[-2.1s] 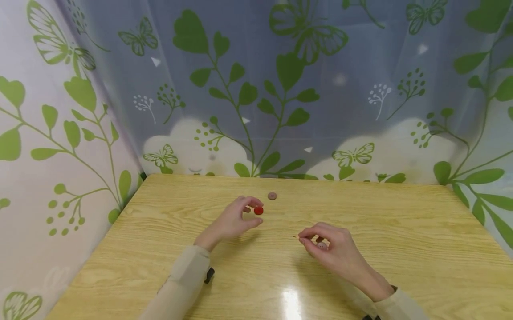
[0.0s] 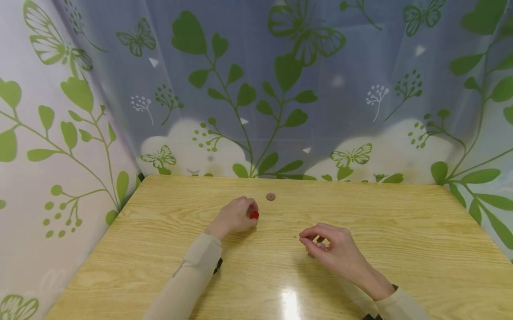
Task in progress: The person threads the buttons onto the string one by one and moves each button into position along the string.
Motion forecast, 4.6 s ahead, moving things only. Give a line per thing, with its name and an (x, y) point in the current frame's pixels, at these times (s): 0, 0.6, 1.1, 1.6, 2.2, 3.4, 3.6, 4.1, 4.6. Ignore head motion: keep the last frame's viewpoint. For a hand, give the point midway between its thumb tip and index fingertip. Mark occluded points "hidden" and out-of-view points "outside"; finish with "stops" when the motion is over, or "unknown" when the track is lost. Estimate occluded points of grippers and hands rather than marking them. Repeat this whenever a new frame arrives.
red button: (254, 215) (255, 214) (261, 216) (263, 218) (264, 220) (278, 228) (280, 230) (286, 234) (289, 236)
left hand: (257, 214) (259, 215) (263, 216) (265, 217) (266, 219) (279, 227) (280, 228) (286, 232) (289, 234)

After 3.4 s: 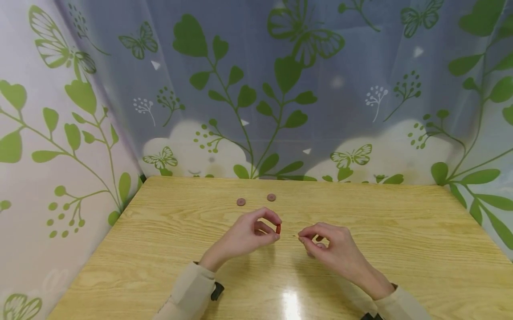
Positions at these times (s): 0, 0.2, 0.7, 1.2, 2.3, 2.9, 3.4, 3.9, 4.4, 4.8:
red button: (278, 228) (280, 230) (286, 234) (289, 235) (292, 239) (295, 239) (293, 236) (291, 238) stops
left hand: (279, 227) (280, 228) (286, 232) (289, 234) (291, 238) (291, 236) (288, 234) stops

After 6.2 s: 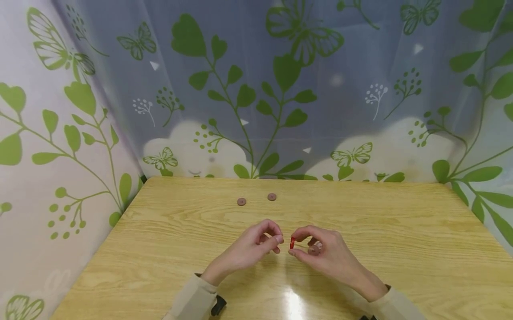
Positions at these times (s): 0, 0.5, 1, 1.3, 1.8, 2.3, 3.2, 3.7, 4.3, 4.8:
red button: (293, 243) (293, 245) (295, 246) (295, 246) (295, 246) (294, 246) (294, 249) (298, 250) (301, 252) (302, 252)
right hand: (290, 241) (292, 244) (293, 245) (293, 245) (294, 246) (293, 244) (293, 247) (295, 248) (298, 249) (299, 250)

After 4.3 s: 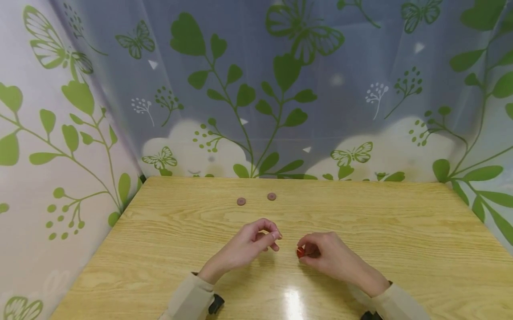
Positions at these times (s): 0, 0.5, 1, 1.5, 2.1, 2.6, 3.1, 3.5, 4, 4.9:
left hand: (277, 231) (276, 231) (276, 232) (279, 232) (283, 232) (281, 231) (280, 229) (280, 231) (278, 228) (249, 202)
right hand: (298, 249) (299, 250) (299, 249) (295, 243) (287, 236) (285, 237) (288, 233) (285, 234) (287, 235) (294, 234)

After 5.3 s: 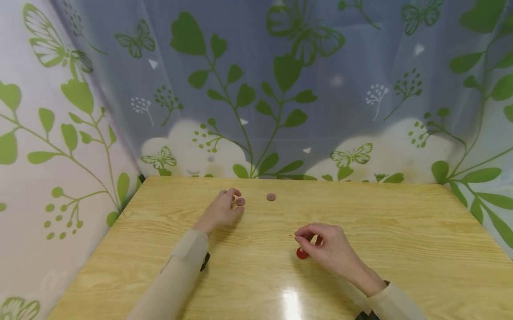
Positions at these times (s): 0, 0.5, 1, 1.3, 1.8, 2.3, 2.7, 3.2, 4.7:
brown button: (240, 202) (240, 202) (240, 203) (239, 203) (236, 201) (236, 198) (238, 197) (244, 201) (275, 228)
left hand: (243, 200) (245, 201) (243, 202) (242, 202) (240, 200) (239, 195) (241, 196) (246, 199) (274, 226)

